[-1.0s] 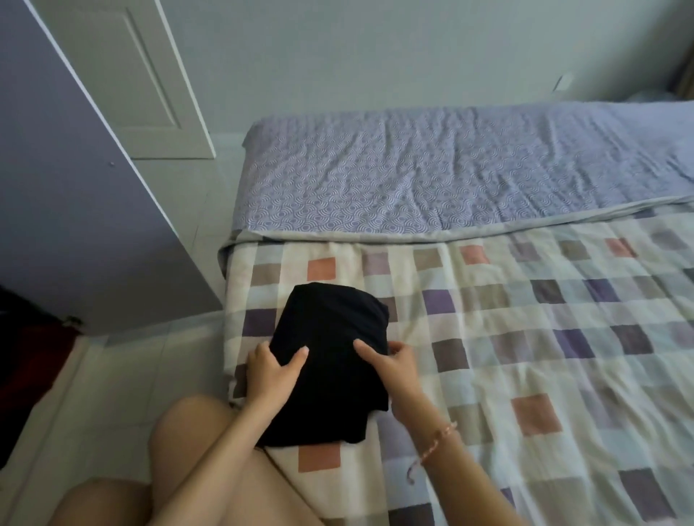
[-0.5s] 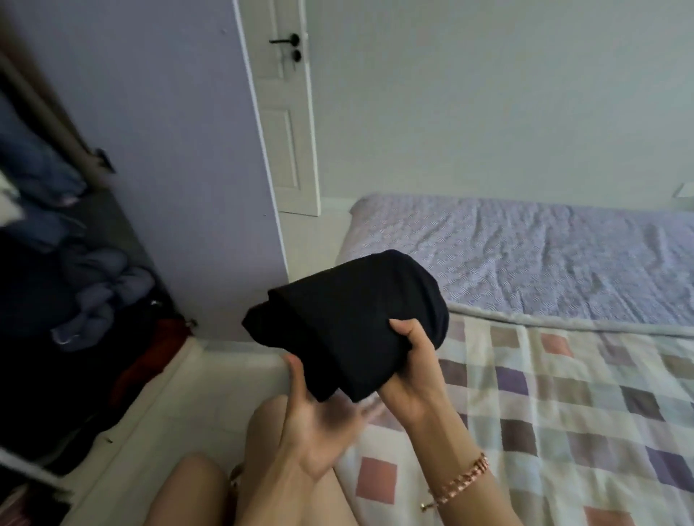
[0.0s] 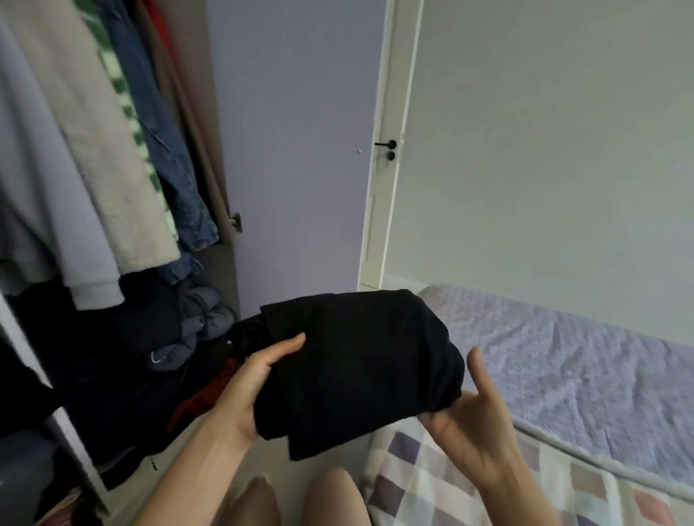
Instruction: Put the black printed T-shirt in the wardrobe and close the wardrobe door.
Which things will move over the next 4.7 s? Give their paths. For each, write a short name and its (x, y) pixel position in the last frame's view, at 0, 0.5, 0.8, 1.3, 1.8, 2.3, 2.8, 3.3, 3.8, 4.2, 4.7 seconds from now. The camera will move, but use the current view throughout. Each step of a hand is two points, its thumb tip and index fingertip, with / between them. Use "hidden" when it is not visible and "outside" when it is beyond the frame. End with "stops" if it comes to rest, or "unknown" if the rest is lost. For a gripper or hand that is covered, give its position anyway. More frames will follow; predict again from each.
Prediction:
folded black T-shirt: (356, 367) (208, 257) (77, 149) outside outside outside outside outside outside hidden hidden
left hand: (311, 343)/(330, 344) (173, 220)/(180, 224) (41, 120)/(36, 128) outside outside outside unknown
right hand: (460, 334)/(414, 335) (242, 225)/(242, 227) (115, 116)/(112, 118) outside outside outside outside unknown

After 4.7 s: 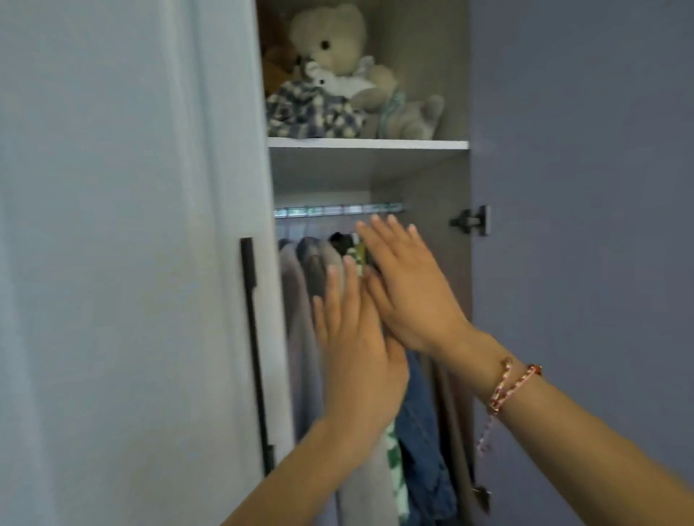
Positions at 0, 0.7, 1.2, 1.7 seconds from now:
white and lavender wardrobe door: (586, 260) (629, 246) (623, 239) (622, 255)
left hand: (388, 322)/(363, 260) outside outside outside
right hand: (366, 267)/(363, 229) outside outside outside

